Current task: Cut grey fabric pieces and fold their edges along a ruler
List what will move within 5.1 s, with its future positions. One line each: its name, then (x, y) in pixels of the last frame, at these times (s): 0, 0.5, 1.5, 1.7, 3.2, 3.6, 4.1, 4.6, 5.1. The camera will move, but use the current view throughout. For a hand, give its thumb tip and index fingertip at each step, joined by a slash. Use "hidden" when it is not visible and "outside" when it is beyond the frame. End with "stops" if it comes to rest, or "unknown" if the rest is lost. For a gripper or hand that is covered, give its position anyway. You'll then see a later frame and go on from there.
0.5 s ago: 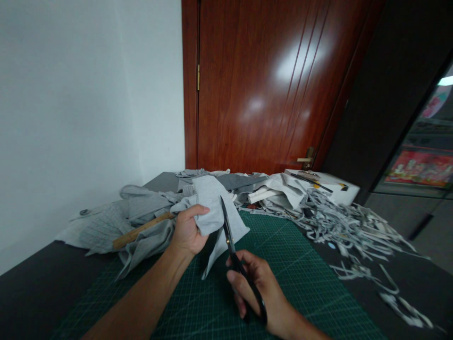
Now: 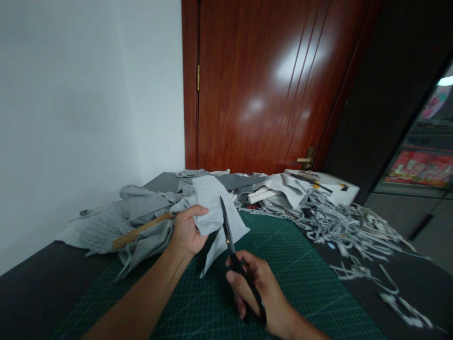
right hand: (225, 271)/(226, 272) (225, 272)/(226, 273) (230, 278)/(228, 273) (231, 275)/(228, 273) (230, 272)/(228, 271) (232, 271)/(229, 271) stops

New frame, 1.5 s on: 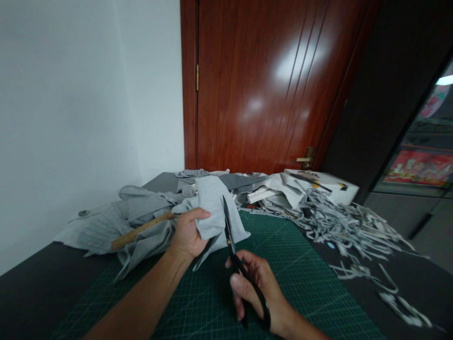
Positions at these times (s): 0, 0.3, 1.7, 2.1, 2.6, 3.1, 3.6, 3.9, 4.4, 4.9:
right hand: (230, 279)/(228, 273) (230, 275)/(228, 273) (230, 273)/(228, 271) (231, 272)/(228, 271) (234, 273)/(228, 270) (233, 271)/(228, 269) (233, 270)/(229, 271) (232, 267)/(228, 270) stops

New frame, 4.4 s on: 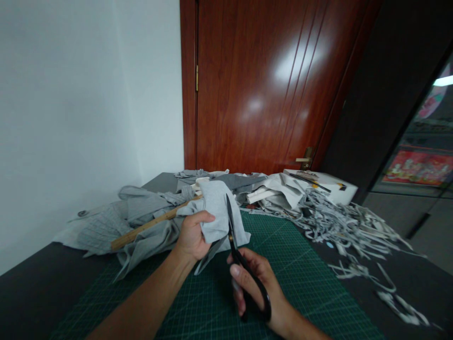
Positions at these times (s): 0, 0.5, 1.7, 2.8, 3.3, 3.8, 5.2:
left hand: (216, 219)/(222, 193) (216, 218)/(220, 193) (220, 223)/(226, 198) (222, 226)/(231, 205) (222, 226)/(232, 204) unknown
right hand: (231, 267)/(228, 270) (229, 268)/(227, 271) (240, 266)/(230, 265) (245, 264)/(233, 260) (248, 261)/(232, 257) (250, 259)/(231, 256) (242, 256)/(235, 264)

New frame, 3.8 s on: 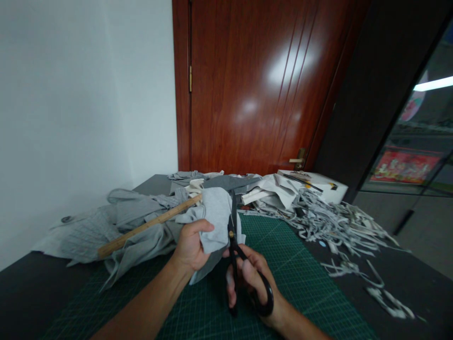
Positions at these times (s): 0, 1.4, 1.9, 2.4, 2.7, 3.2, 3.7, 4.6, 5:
right hand: (243, 263)/(225, 260) (235, 260)/(229, 268) (233, 259)/(227, 270) (228, 265)/(224, 272) (226, 267)/(223, 275) (224, 272)/(222, 276) stops

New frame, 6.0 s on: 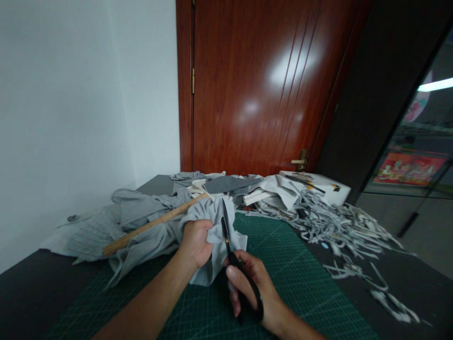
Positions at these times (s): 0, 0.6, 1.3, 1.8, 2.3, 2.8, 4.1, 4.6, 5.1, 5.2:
black tailor's scissors: (231, 253) (233, 251) (237, 247) (238, 246) (235, 248) (231, 253) stops
large light grey fabric: (209, 213) (210, 214) hidden hidden hidden (203, 214) (199, 215) stops
right hand: (227, 269)/(225, 274) (237, 260)/(226, 268) (246, 249)/(227, 267) (242, 249)/(230, 266) (235, 257)/(226, 267) (230, 269)/(225, 273) (227, 270)/(220, 272) (227, 270)/(226, 276) stops

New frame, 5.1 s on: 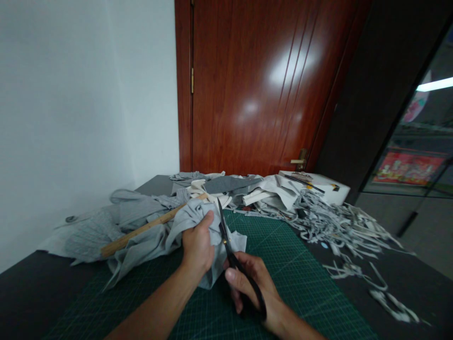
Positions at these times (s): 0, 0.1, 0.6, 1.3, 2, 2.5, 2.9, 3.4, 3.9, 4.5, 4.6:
black tailor's scissors: (229, 253) (229, 253) (229, 253) (229, 255) (233, 253) (232, 253) (233, 253) (233, 252) (267, 234) (291, 238) (291, 238)
large light grey fabric: (197, 216) (197, 216) (197, 216) (196, 217) (197, 218) (196, 217) (196, 217) (196, 217) (183, 198) (176, 213) (176, 213)
left hand: (214, 210)/(205, 206) (214, 210)/(206, 206) (214, 210)/(206, 207) (213, 211)/(204, 207) (221, 214)/(214, 212) (216, 214)/(211, 214) (216, 215)/(210, 215) (215, 214)/(210, 215) (203, 190)/(198, 187) (182, 191)/(178, 179) (179, 179)/(173, 172)
right hand: (226, 273)/(225, 276) (225, 273)/(225, 276) (223, 272)/(225, 277) (218, 278)/(224, 279) (222, 271)/(226, 271) (222, 271)/(226, 273) (222, 271)/(227, 274) (224, 270)/(227, 275) (255, 248)/(258, 234) (310, 260)/(294, 245) (311, 259)/(293, 244)

